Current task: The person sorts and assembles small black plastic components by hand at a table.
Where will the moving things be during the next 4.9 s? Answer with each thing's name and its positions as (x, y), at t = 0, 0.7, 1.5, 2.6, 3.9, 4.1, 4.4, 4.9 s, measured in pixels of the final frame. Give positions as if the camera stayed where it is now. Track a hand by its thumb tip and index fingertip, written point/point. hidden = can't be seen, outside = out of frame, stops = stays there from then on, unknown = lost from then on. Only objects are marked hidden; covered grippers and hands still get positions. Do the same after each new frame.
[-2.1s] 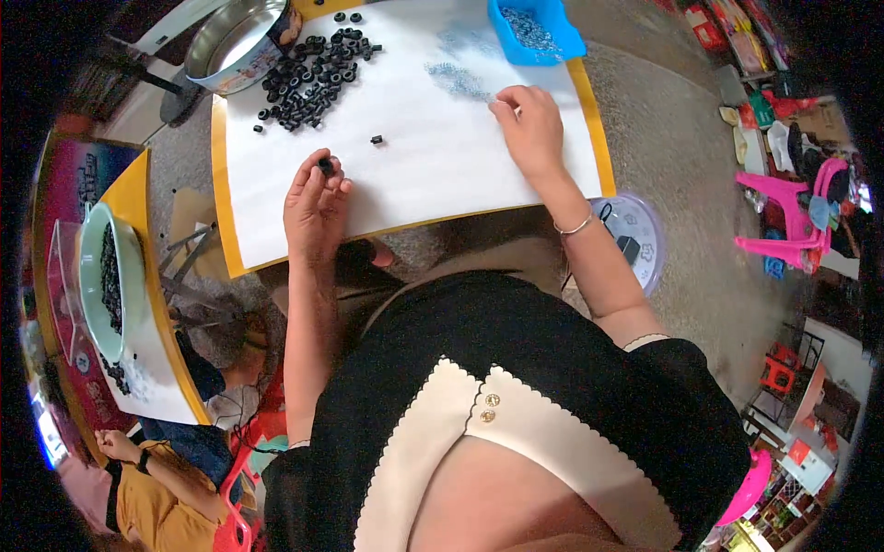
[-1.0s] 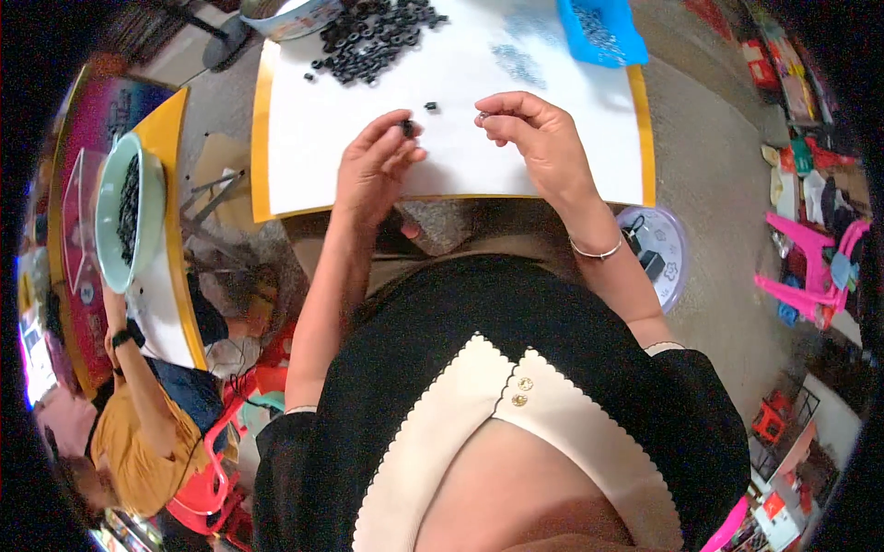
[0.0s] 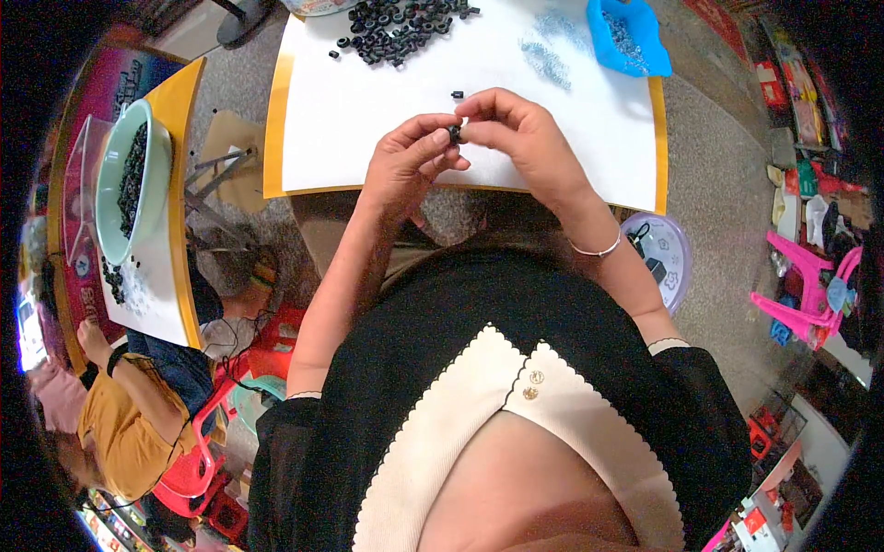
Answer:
black plastic ring housing: (454, 134) (418, 118) (428, 125) (433, 134) (447, 134) stops
small black plastic plug: (457, 95) (445, 102) hidden hidden (457, 137) stops
left hand: (442, 132)/(454, 121) (403, 118)/(414, 105) (420, 126)/(429, 112) (423, 119)/(450, 121) (441, 137)/(444, 122) (444, 140)/(445, 122) (441, 143)/(445, 131) (431, 134)/(448, 131)
right hand: (471, 128)/(462, 114) (455, 106)/(452, 98) (446, 133)/(447, 125) (454, 145)/(460, 126) (466, 143)/(474, 136) stops

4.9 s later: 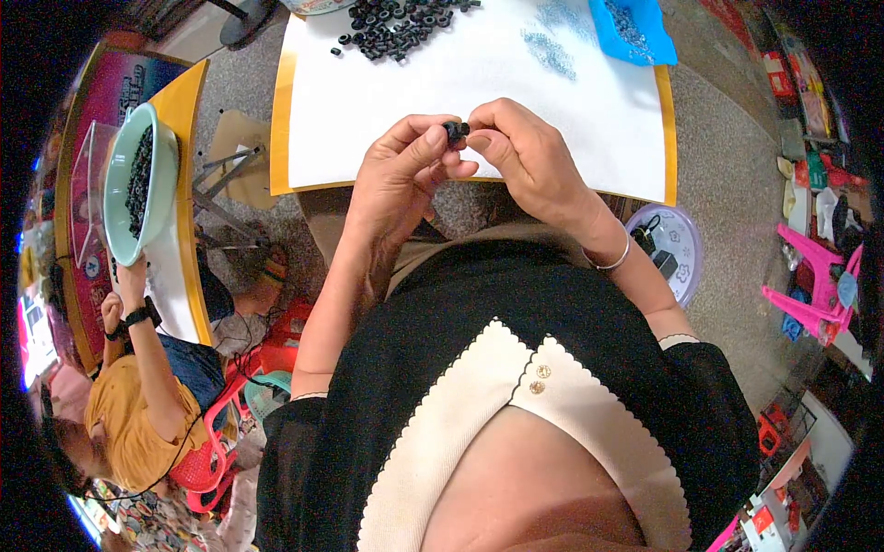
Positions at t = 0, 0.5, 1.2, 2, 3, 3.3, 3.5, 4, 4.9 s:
left hand: (434, 127)/(452, 124) (458, 141)/(462, 126) (443, 129)/(463, 123) (431, 126)/(456, 132) (399, 84)/(404, 75) (400, 86)/(406, 79) (399, 82)/(405, 77) (398, 83)/(405, 77) (531, 88)/(526, 88)
right hand: (473, 138)/(478, 132) (472, 141)/(487, 144) (472, 139)/(466, 123) (471, 142)/(471, 130) outside unknown

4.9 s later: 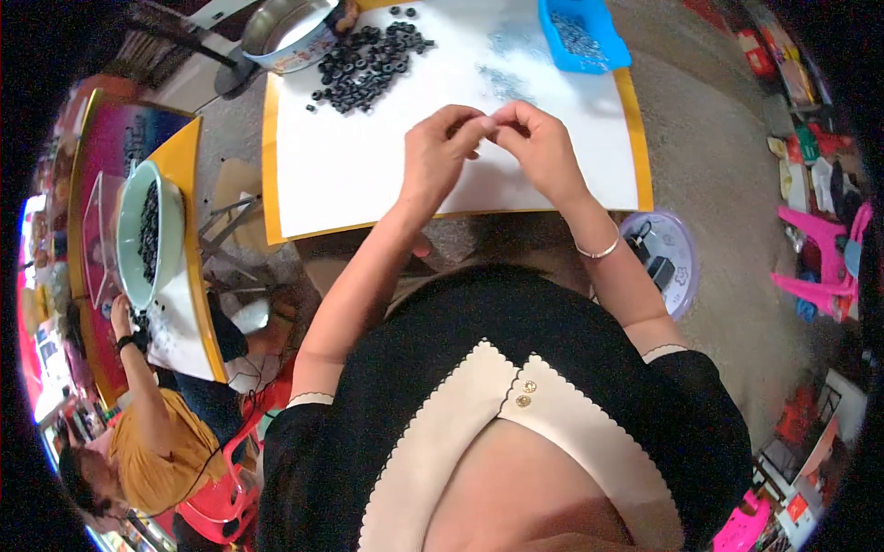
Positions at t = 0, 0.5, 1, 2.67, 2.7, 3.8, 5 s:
black plastic ring housing: hidden hidden hidden (433, 191) (431, 195) (431, 160) (399, 134)
tiny metal spring: (493, 126) (469, 133) (467, 147) hidden hidden hidden hidden
left hand: (484, 120)/(483, 119) (429, 124)/(434, 127) (322, 91)/(317, 82) (425, 189)/(436, 177) (426, 193)/(438, 182) (422, 158)/(436, 146) (386, 137)/(401, 125)
right hand: (492, 130)/(489, 126) (474, 136)/(474, 132) (476, 147)/(478, 142) (441, 194)/(439, 179) (441, 200)/(438, 184) (548, 112)/(545, 103) (393, 82)/(394, 75)

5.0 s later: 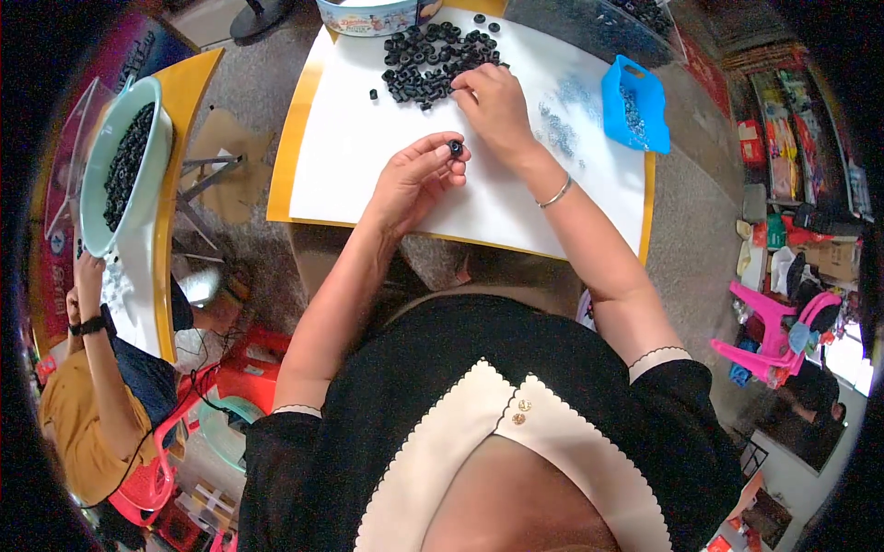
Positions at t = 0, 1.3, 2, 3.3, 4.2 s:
black plastic ring housing: (456, 148) (471, 169) (482, 179) (485, 193) (487, 196)
small black plastic plug: hidden (484, 172) (492, 179) (491, 196) (504, 199)
left hand: (444, 147)/(459, 139) (460, 169)/(470, 160) (470, 176)/(479, 167) (477, 190)/(485, 178) (474, 195)/(483, 182)
right hand: (458, 91)/(461, 85) (495, 175)/(490, 163) (501, 186)/(498, 175) (503, 204)/(506, 193) (509, 205)/(512, 196)

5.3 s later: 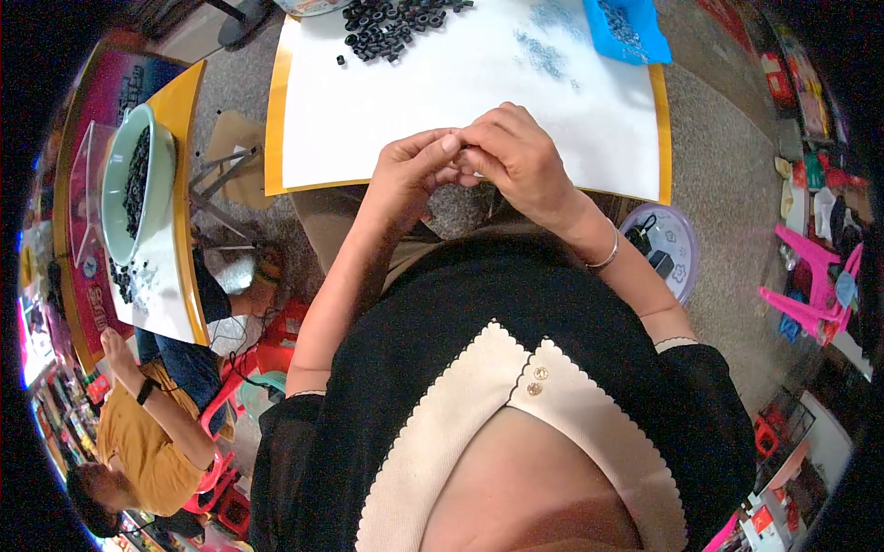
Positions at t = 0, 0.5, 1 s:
black plastic ring housing: hidden (447, 135) (454, 115)
left hand: (452, 138)/(469, 134) (437, 122)/(459, 125) (439, 112)/(465, 110)
right hand: (469, 154)/(466, 140) (466, 143)/(469, 115) (467, 125)/(457, 100)

